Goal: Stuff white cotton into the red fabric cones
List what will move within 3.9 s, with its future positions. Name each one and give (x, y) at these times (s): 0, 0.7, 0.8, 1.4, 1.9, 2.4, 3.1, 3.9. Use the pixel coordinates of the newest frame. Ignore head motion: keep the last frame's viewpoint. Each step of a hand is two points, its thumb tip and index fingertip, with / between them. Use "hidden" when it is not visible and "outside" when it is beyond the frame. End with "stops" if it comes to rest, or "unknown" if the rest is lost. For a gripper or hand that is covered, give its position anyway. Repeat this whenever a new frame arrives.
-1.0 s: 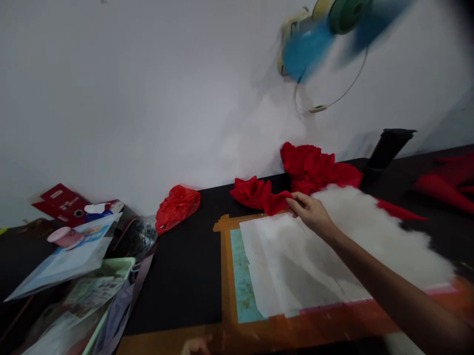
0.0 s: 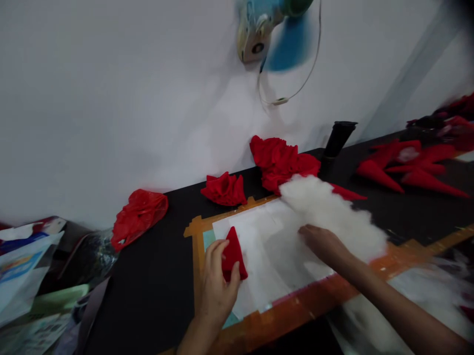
red fabric cone: (233, 256) (232, 255) (232, 255) (232, 255) (232, 255) (232, 255) (246, 255) (212, 275)
small white cotton tuft: hidden (290, 233) (291, 234) (245, 246) (253, 260) hidden hidden hidden
left hand: (234, 263)/(230, 243) (289, 247)/(290, 223) (286, 239)/(293, 230) (242, 247)/(240, 246) (247, 259)/(244, 264) (266, 291)/(270, 283) (250, 260)/(253, 254) (210, 245)/(212, 248)
right hand: (309, 237)/(303, 239) (310, 241)/(296, 230) (308, 239)/(294, 230) (280, 244)/(275, 228) (263, 257)/(263, 249) (262, 284)/(250, 271) (257, 263)/(252, 268) (227, 282)/(222, 260)

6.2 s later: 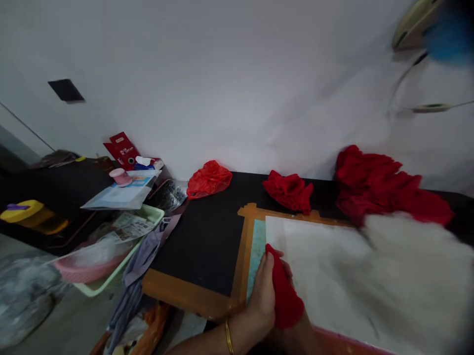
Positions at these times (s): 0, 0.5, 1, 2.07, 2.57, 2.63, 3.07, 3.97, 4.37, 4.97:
red fabric cone: (284, 291) (292, 288) (297, 248) (287, 261) stops
white cotton wad: hidden hidden hidden hidden (324, 235) (318, 234) (312, 237) (299, 239) stops
left hand: (272, 251)/(279, 256) (290, 262)/(286, 256) (312, 254)/(314, 238) unknown

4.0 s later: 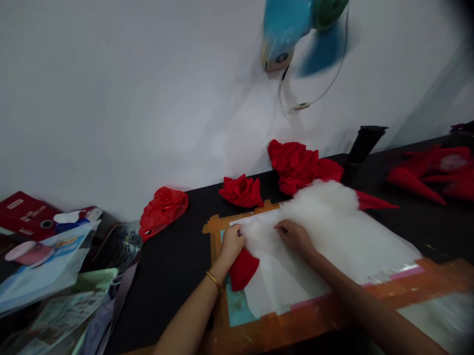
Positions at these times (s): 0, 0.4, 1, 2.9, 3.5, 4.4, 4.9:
red fabric cone: (242, 268) (242, 268) (242, 268) (242, 268) (242, 268) (243, 259) (254, 246)
white cotton wad: (260, 236) (262, 239) (261, 238) (262, 238) (256, 237) (277, 261) (270, 262)
left hand: (243, 238)/(247, 236) (248, 240)/(253, 238) (252, 239)/(254, 238) (255, 236)/(258, 235) (245, 238)/(247, 232) (243, 260)/(247, 255) (259, 252)/(264, 245)
right hand: (280, 231)/(275, 231) (268, 236)/(264, 233) (272, 245)/(264, 234) (269, 242)/(265, 236) (267, 249)/(260, 222) (275, 259)/(267, 261) (271, 260)/(265, 260)

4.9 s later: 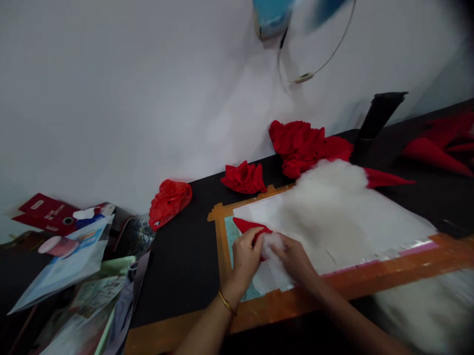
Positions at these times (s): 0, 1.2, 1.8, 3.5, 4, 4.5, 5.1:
red fabric cone: (253, 231) (250, 236) (255, 237) (256, 252) (254, 254) (258, 258) (243, 241)
white cotton wad: (272, 245) hidden hidden hidden hidden hidden (262, 256)
left hand: (260, 236)/(265, 229) (253, 229)/(248, 219) (268, 238)/(260, 228) (248, 227)/(244, 225) (244, 228)/(244, 230) (246, 234)/(250, 234) (235, 228)/(244, 227)
right hand: (272, 243)/(266, 244) (251, 238)/(245, 234) (259, 245)/(251, 241) unknown

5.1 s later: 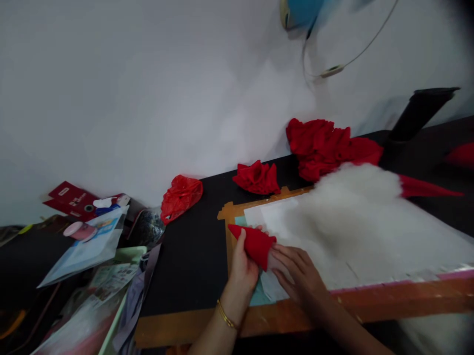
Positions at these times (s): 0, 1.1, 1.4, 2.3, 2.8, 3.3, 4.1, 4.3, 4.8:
red fabric cone: (256, 244) (268, 246) (268, 249) (252, 237) (254, 242) (260, 242) (251, 239) (257, 244) (251, 242)
white cotton wad: (276, 261) hidden hidden (263, 252) hidden hidden (262, 250) stops
right hand: (277, 266)/(268, 253) (278, 262)/(266, 251) (278, 260)/(266, 254) (272, 263)/(264, 252) (268, 262)/(258, 263) (268, 260)/(260, 258) (277, 265)/(263, 252) (268, 261)/(262, 263) (272, 265)/(260, 257)

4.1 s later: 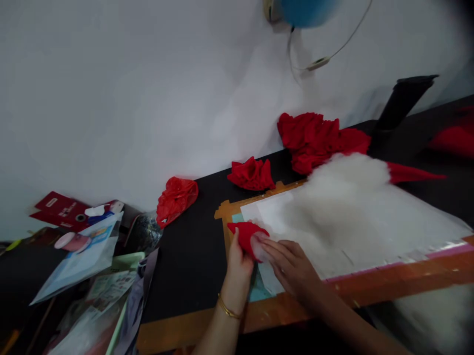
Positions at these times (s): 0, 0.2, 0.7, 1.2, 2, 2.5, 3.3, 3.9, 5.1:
red fabric cone: (248, 236) (255, 240) (249, 238) (245, 237) (265, 235) (261, 234) (262, 235) (263, 236) hidden
white cotton wad: (259, 246) (259, 245) (258, 244) (257, 243) (263, 249) (267, 253) (268, 243) (279, 242) hidden
right hand: (275, 259)/(260, 248) (266, 257)/(260, 259) (270, 259)/(258, 253) (271, 251)/(262, 241) (279, 239)/(270, 229) (277, 240)/(268, 234) (272, 251)/(273, 231) (288, 241)/(282, 244) (286, 226)/(284, 206)

